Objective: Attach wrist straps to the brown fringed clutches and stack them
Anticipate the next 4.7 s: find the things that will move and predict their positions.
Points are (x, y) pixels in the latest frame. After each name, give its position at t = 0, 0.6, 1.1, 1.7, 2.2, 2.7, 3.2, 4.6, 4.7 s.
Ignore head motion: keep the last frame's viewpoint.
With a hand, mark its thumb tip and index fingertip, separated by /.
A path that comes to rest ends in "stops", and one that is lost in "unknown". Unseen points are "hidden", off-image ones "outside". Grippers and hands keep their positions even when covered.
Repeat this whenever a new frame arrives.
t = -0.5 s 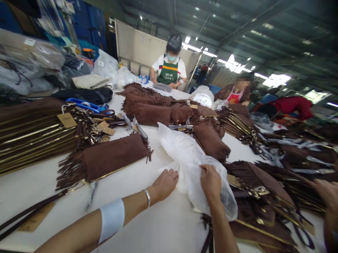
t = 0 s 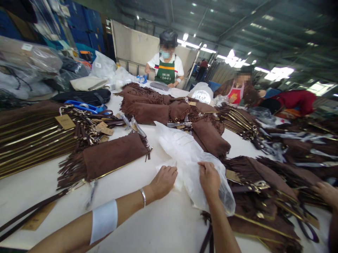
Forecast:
narrow clear plastic sleeve: (168, 167) (168, 169) (171, 171) (169, 178) (83, 207) outside outside outside outside
large white plastic bag: (191, 164) (192, 164) (192, 163) (186, 163) (104, 143) stops
left hand: (175, 184)/(178, 176) (178, 187)/(178, 187) (177, 180)/(176, 181) (168, 178)/(165, 181) (83, 198)/(85, 205) outside outside outside outside
right hand: (203, 167)/(200, 164) (204, 167)/(200, 165) (204, 167)/(200, 165) (192, 174)/(187, 164) (152, 196)/(155, 190) (34, 240)/(45, 237) outside (1, 238)/(16, 245) (0, 240)/(13, 247)

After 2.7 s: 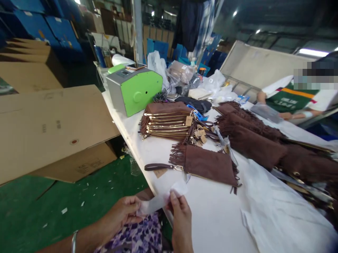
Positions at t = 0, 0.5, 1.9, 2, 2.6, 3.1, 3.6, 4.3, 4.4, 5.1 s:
brown wrist strap with metal clasp: (160, 167) (160, 167) (160, 167) (160, 167) (160, 167) (160, 167) (150, 168) (154, 170) (154, 170) (153, 176)
narrow clear plastic sleeve: (156, 203) (137, 195) (138, 186) (137, 185) (133, 181) (131, 181) (131, 180) (139, 175) (140, 175) (143, 174)
left hand: (144, 200)/(143, 204) (143, 179)/(142, 184) (127, 195)/(124, 199) (125, 196)/(121, 201) (116, 189)/(112, 198) (131, 182)/(134, 180) (138, 174)/(139, 184) (142, 170)/(144, 180) (142, 170)/(144, 180) (145, 170)/(147, 178)
right hand: (173, 193)/(170, 194) (153, 186)/(151, 185) (158, 175)/(158, 183) (157, 176)/(156, 183) (153, 175)/(153, 183) (141, 178)/(142, 184) (154, 168)/(149, 160) (158, 168)/(154, 168) (158, 169)/(154, 168) (158, 173)/(154, 172)

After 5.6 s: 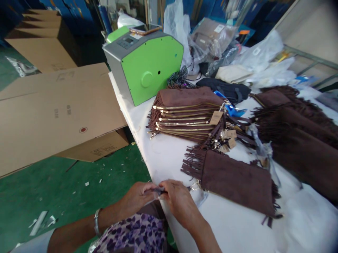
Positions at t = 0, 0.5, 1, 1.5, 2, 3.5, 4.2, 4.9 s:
brown fringed clutch: (234, 181) (224, 184) (221, 191) (222, 193) (218, 196) stops
brown wrist strap with metal clasp: (160, 190) (159, 201) (168, 210) (157, 224) (147, 241) (149, 248) (150, 249) (141, 252)
narrow clear plastic sleeve: (151, 195) (141, 209) (167, 215) (142, 234) (141, 246) (147, 252) (148, 252) outside
left hand: (159, 194)/(161, 197) (145, 204)/(142, 214) (169, 217)/(167, 223) (182, 209)/(178, 210) (177, 214)/(177, 219) (176, 223)/(180, 208) (172, 233)/(177, 211) (166, 244)/(165, 244)
right hand: (164, 194)/(159, 189) (180, 198)/(178, 197) (175, 207)/(174, 210) (183, 220)/(177, 223) (179, 223)/(176, 237) (193, 228)/(188, 213) (172, 236)/(169, 247) (184, 239)/(180, 237)

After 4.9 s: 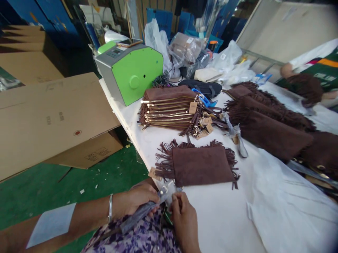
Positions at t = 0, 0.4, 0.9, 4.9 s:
brown wrist strap with metal clasp: (140, 213) (140, 212) (138, 214) (134, 207)
narrow clear plastic sleeve: (138, 214) (138, 214) (136, 216) (134, 207)
right hand: (173, 198)/(171, 199) (169, 201)/(161, 200) (165, 198)/(164, 203) (162, 216)/(158, 212)

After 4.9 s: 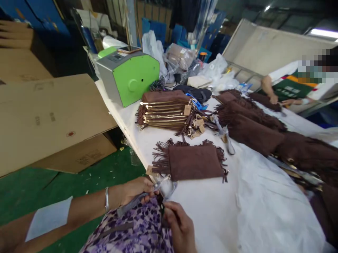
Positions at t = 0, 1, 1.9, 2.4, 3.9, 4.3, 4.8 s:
brown wrist strap with metal clasp: (135, 201) (135, 203) (136, 205) (144, 197) (136, 200) (134, 203) (139, 202)
narrow clear plastic sleeve: (135, 201) (134, 204) (135, 206) (144, 197) (134, 202) (132, 204) (139, 202)
right hand: (163, 205)/(158, 204) (156, 190)/(152, 191) (156, 188)/(161, 181) (157, 186)/(164, 179) (157, 191)/(156, 186) (156, 189)/(154, 187) (170, 190)/(170, 183)

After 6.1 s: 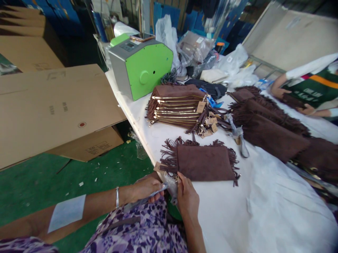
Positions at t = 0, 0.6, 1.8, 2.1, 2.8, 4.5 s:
brown wrist strap with metal clasp: (148, 197) (149, 198) (165, 185) (151, 187) (152, 192) (147, 186)
narrow clear plastic sleeve: (148, 197) (149, 198) (168, 185) (150, 188) (151, 192) (146, 187)
left hand: (166, 185)/(162, 196) (173, 184)/(168, 195) (171, 182)/(167, 188) (174, 179)/(168, 184) (179, 178)/(175, 184) (180, 181)/(174, 186)
right hand: (182, 182)/(179, 174) (182, 181)/(179, 174) (179, 192)/(176, 179) (185, 184)/(180, 174) (184, 184)/(179, 177) (186, 189)/(183, 173)

